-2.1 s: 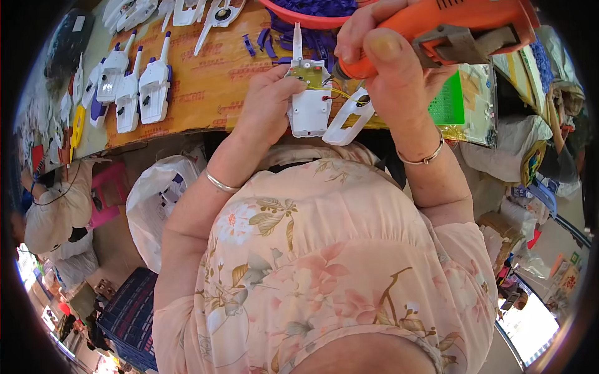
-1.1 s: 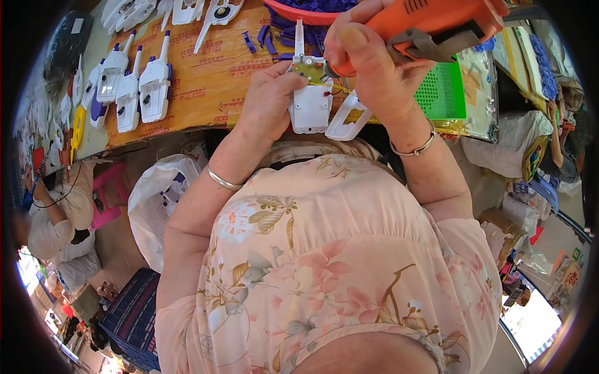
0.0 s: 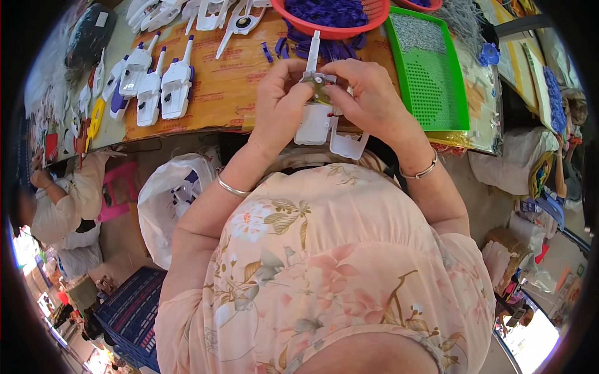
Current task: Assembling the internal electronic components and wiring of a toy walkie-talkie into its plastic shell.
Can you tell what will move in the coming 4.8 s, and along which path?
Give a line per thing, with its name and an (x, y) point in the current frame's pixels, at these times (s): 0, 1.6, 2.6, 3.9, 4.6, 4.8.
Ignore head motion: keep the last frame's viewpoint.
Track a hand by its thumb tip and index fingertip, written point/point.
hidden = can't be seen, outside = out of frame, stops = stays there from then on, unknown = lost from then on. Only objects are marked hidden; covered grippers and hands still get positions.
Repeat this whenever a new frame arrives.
white walkie-talkie back shell with circuit board: (315, 105) (308, 105) (309, 104) (326, 101) (330, 105) (330, 105)
white walkie-talkie front shell with speaker: (350, 129) (353, 115) (348, 121) hidden (363, 99) (360, 100)
left hand: (309, 79)/(313, 70) (312, 94)/(322, 79) (290, 77)/(308, 72) (320, 100)/(325, 78) (324, 97)/(330, 75) (326, 98)/(331, 74)
right hand: (328, 88)/(326, 75) (350, 81)/(357, 49) (319, 89)/(323, 74) (319, 89)/(327, 90) (340, 85)/(339, 79) (335, 91)/(330, 85)

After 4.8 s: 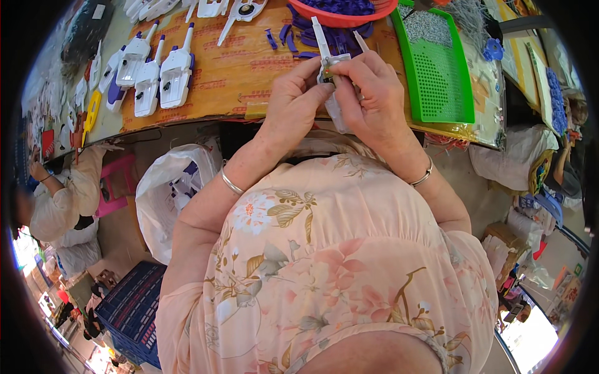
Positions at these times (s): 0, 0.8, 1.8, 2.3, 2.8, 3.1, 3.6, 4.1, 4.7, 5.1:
white walkie-talkie back shell with circuit board: (337, 93) (320, 90) (289, 89) (291, 90) (299, 96) (307, 103) (312, 106) (312, 108) (307, 109) (292, 124)
white walkie-talkie front shell with speaker: (368, 90) (359, 95) (323, 99) (323, 95) (333, 102) (341, 110) (343, 113) (344, 114) (343, 118) (328, 125)
small purple plastic knob: hidden hidden hidden hidden (329, 42) (332, 58) (333, 75) (333, 77) (327, 65) (318, 82)
left hand: (333, 86)/(338, 63) (305, 74)/(319, 57) (289, 78)/(301, 62) (291, 82)/(297, 56) (299, 88)/(308, 60) (310, 95)/(318, 67) (317, 100)/(327, 71) (318, 101)/(331, 73) (308, 93)/(322, 69) (297, 88)/(310, 80)
right hand: (343, 79)/(338, 73) (383, 54)/(384, 43) (355, 5)/(352, 0) outside (331, 43)/(324, 39) (336, 53)/(332, 57) (332, 63)/(333, 73) (330, 65)/(339, 75) (338, 50)/(341, 58) (355, 72)/(354, 69)

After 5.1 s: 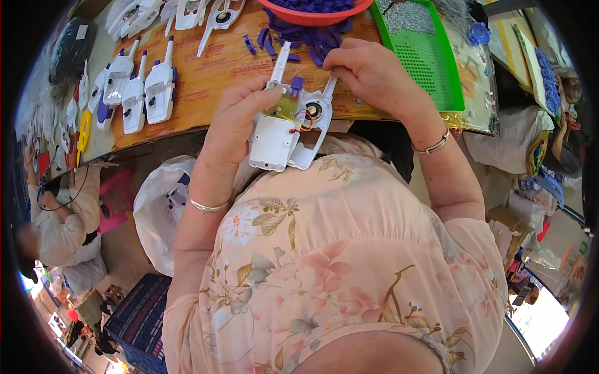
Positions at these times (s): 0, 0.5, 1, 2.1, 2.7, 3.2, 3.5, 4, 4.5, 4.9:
white walkie-talkie back shell with circuit board: (275, 128) (282, 130) (290, 131) (292, 133) (293, 134) (290, 135) (289, 135) (288, 125) (292, 126) (294, 126)
white walkie-talkie front shell with speaker: (311, 126) (318, 129) (326, 123) (329, 125) (330, 125) (328, 123) (328, 121) (322, 111) stops
orange electric screwdriver: hidden hidden hidden hidden hidden hidden (427, 3) (455, 31) stops
small purple plastic knob: (297, 84) (303, 85) (307, 87) (311, 91) (311, 92) (306, 93) (306, 92) (294, 82) stops
left hand: (276, 92)/(290, 82) (274, 77)/(290, 78) (278, 81)/(298, 72) (288, 76)/(302, 77) (286, 81)/(297, 85) (282, 83)/(298, 88) (284, 83)/(300, 88) (272, 78)/(284, 81) stops
right hand: (336, 69)/(334, 66) (336, 74)/(335, 72) (310, 73)/(305, 68) (302, 68)/(299, 64) (298, 63)/(285, 51) unknown

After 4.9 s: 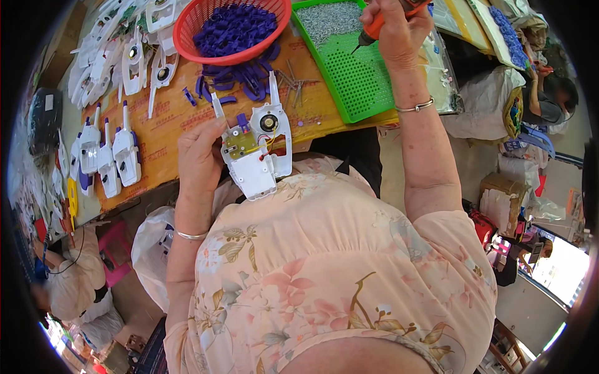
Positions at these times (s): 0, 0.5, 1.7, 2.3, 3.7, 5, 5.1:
white walkie-talkie back shell with circuit board: (248, 162) (251, 162) (258, 160) (257, 160) (258, 156) (234, 164) (234, 163)
white walkie-talkie front shell with speaker: (272, 137) (277, 139) (282, 139) (280, 139) (285, 136) (264, 145) (265, 146)
orange electric screwdriver: (389, 14) (418, 6) (297, 37) (310, 39) outside hidden hidden
small purple plastic knob: (242, 121) (248, 120) (257, 121) (255, 121) hidden hidden hidden
left hand: (220, 122)/(232, 120) (225, 123)/(237, 122) (234, 112)/(247, 117) (232, 114)/(244, 118) (243, 135)/(256, 121) (234, 144)/(241, 127) (234, 145)/(240, 126)
right hand: outside outside (250, 176)/(215, 97) (221, 133)/(213, 66) (389, 28)/outside (267, 102)/(261, 97) (269, 104)/(263, 99)

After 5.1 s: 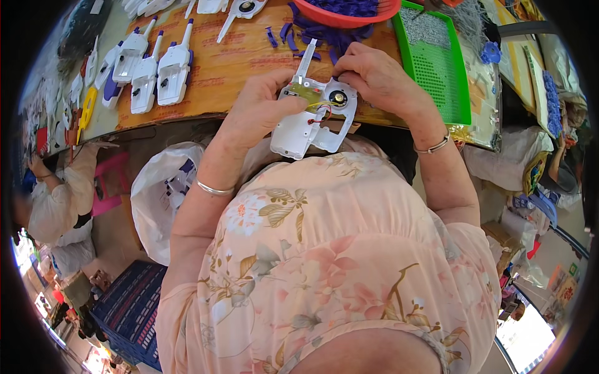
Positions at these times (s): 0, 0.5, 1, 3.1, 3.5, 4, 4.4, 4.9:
white walkie-talkie back shell with circuit board: (298, 118) (300, 112) (305, 112) (310, 118) (308, 120) stops
white walkie-talkie front shell with speaker: (335, 112) (338, 112) (344, 113) (342, 116) (341, 118) (341, 114) (340, 111) (344, 120)
small purple plastic knob: hidden hidden (337, 67) (327, 79) (326, 81) stops
left hand: (306, 100)/(315, 85) (308, 96)/(317, 77) (311, 96)/(320, 73) (312, 95)/(320, 77) (315, 97)/(322, 80) (312, 96)/(320, 80) (314, 98)/(322, 81) (316, 101)/(323, 85)
right hand: (346, 77)/(341, 70) (353, 62)/(350, 55) (342, 69)/(330, 60) (328, 70)/(323, 70) (323, 72)/(321, 76) stops

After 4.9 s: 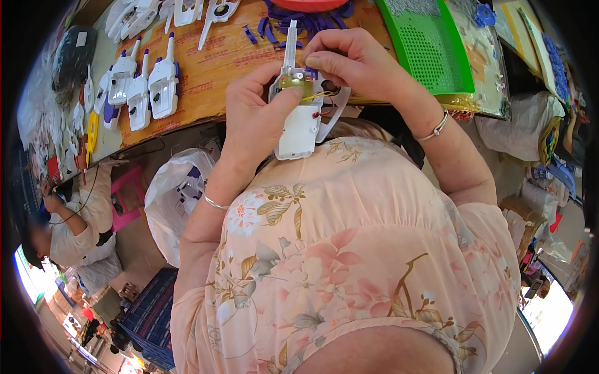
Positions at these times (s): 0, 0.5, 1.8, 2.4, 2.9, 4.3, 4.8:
white walkie-talkie back shell with circuit board: (298, 113) (301, 117) (282, 80) (280, 74) (292, 81) (288, 76) (299, 72)
white walkie-talkie front shell with speaker: (334, 105) (336, 102) (318, 55) (344, 55) (326, 57) (291, 64) (303, 59)
small purple plastic knob: (311, 72) (313, 76) (274, 29) (279, 29) hidden hidden hidden
left hand: (300, 90)/(306, 72) (302, 92)/(308, 72) (270, 61)/(275, 37) (291, 73)/(272, 31) (295, 47)/(293, 36) (287, 54)/(280, 41) (284, 66)/(296, 36)
right hand: (308, 59)/(307, 66) (308, 64)/(309, 72) (325, 66)/(310, 46) (333, 59)/(311, 36) (311, 91)/(310, 44) (291, 95)/(301, 39) (299, 91)/(316, 35)

